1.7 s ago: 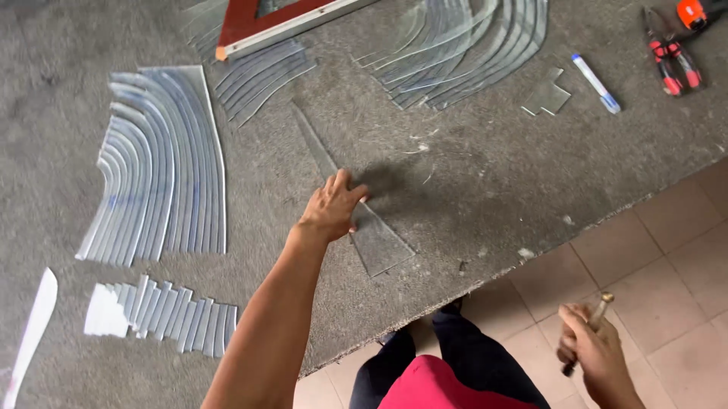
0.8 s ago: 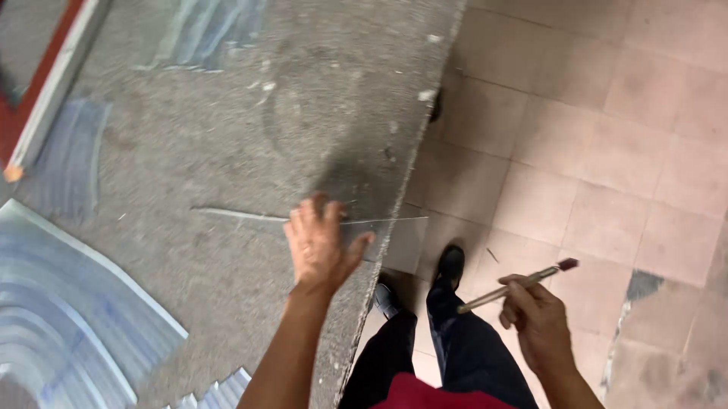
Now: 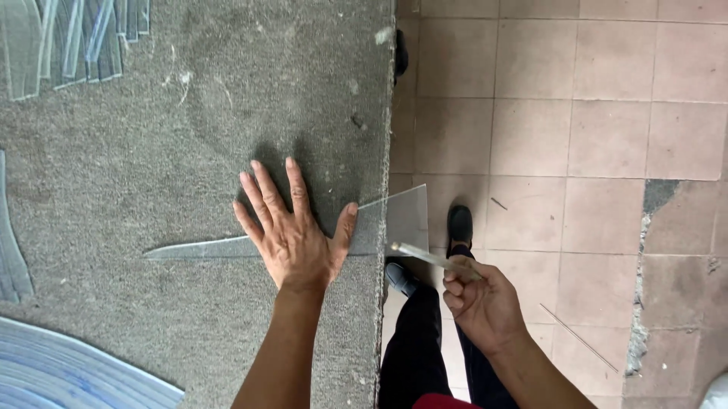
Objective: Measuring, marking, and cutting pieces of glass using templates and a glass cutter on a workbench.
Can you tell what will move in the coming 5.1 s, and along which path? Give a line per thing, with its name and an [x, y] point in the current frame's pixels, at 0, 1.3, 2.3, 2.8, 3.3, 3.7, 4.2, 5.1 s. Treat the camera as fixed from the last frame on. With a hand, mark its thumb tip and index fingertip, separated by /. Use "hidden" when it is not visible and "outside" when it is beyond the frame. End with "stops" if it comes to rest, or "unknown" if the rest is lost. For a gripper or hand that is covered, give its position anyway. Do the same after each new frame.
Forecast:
brass-tipped glass cutter: [444, 264] [442, 252] [459, 248] [453, 242] [444, 244] stops
left hand: [352, 205]/[285, 161] [356, 197]/[289, 153] [355, 195]/[286, 152] [355, 195]/[286, 152] stops
right hand: [473, 265]/[453, 258] [473, 253]/[453, 248] [488, 252]/[470, 244] [484, 250]/[466, 244] [475, 248]/[455, 242] stops

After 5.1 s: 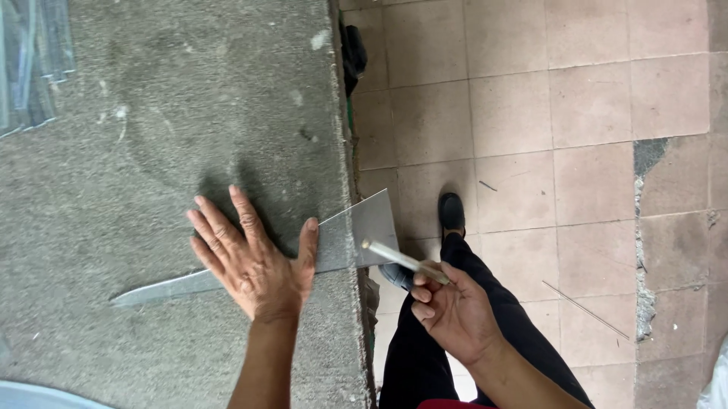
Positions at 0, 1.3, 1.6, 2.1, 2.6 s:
long tapered clear glass piece: [291, 254] [299, 267] stops
left hand: [313, 219]/[230, 188] [308, 224]/[230, 214] stops

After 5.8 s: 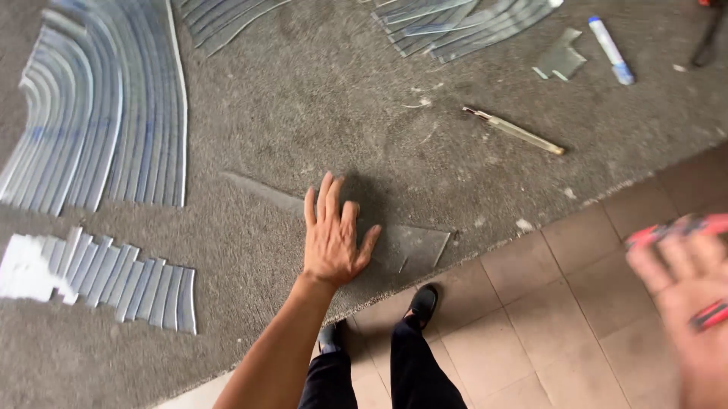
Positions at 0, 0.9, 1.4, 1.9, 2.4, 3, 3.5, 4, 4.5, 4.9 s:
long tapered clear glass piece: [359, 228] [353, 242] [351, 244] [353, 244] [352, 242] [349, 243] [344, 242] [349, 248] stops
red and black pliers: hidden [394, 315] [390, 318] [390, 318] [388, 318] [389, 327] [415, 321] [422, 324] [427, 331] [419, 331]
left hand: [378, 222]/[352, 211] [385, 240]/[375, 183] [385, 239]/[375, 184] [385, 239]/[374, 183] [384, 237]/[372, 180] [383, 238]/[370, 181] [382, 243]/[375, 185] [381, 244]/[376, 187] [379, 245]/[374, 190] [379, 247]/[371, 191]

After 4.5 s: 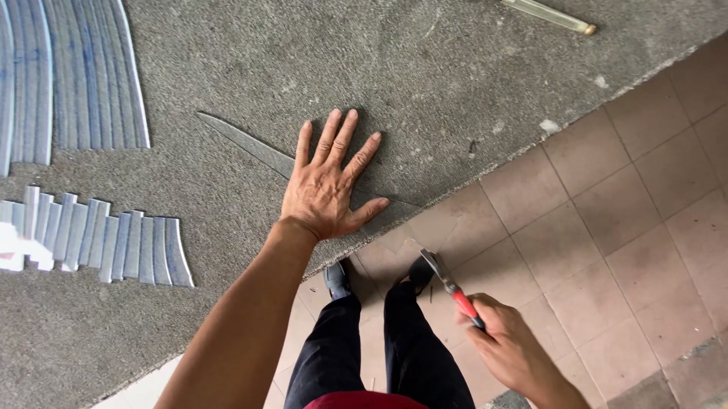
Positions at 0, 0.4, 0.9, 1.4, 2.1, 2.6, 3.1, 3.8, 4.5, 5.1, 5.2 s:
long tapered clear glass piece: [356, 210] [356, 210] [380, 188] [364, 153] [393, 109] stops
brass-tipped glass cutter: [539, 10] [539, 10] [539, 10] [539, 10] [539, 10] [539, 10] [539, 10] [578, 19] [488, 145] [423, 135] [425, 132]
red and black pliers: [457, 295] [447, 295] [542, 259] [651, 218] outside stops
left hand: [388, 200]/[378, 133] [387, 203]/[374, 134] [384, 216]/[370, 162] [378, 159]/[359, 140] outside unknown
right hand: [470, 327]/[462, 324] [453, 327]/[448, 326] unknown

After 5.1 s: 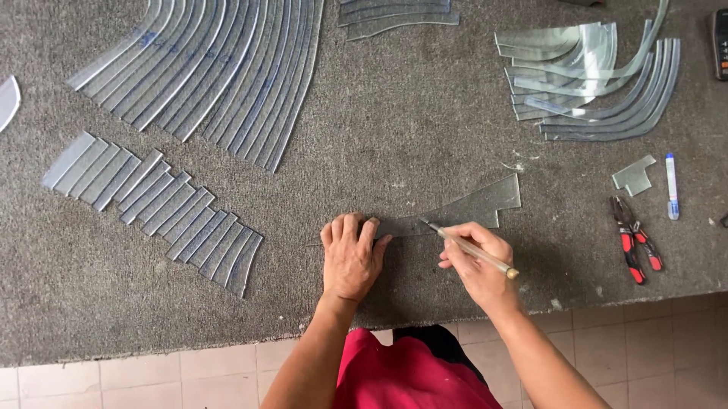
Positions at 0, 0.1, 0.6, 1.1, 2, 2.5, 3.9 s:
brass-tipped glass cutter: [469, 248] [470, 245] [470, 247] [463, 240] [468, 259] [500, 274] [432, 234]
left hand: [393, 235]/[375, 222] [393, 235]/[376, 222] [392, 234]/[376, 220] [393, 234]/[376, 223] [395, 231]/[379, 222] [395, 227]/[376, 216] [290, 228]/[279, 220]
right hand: [445, 238]/[443, 233] [443, 234]/[443, 232] [445, 225]/[445, 221] [440, 228]/[442, 230] [446, 239]/[453, 254] [471, 252]/[459, 258] [414, 231]/[407, 241]

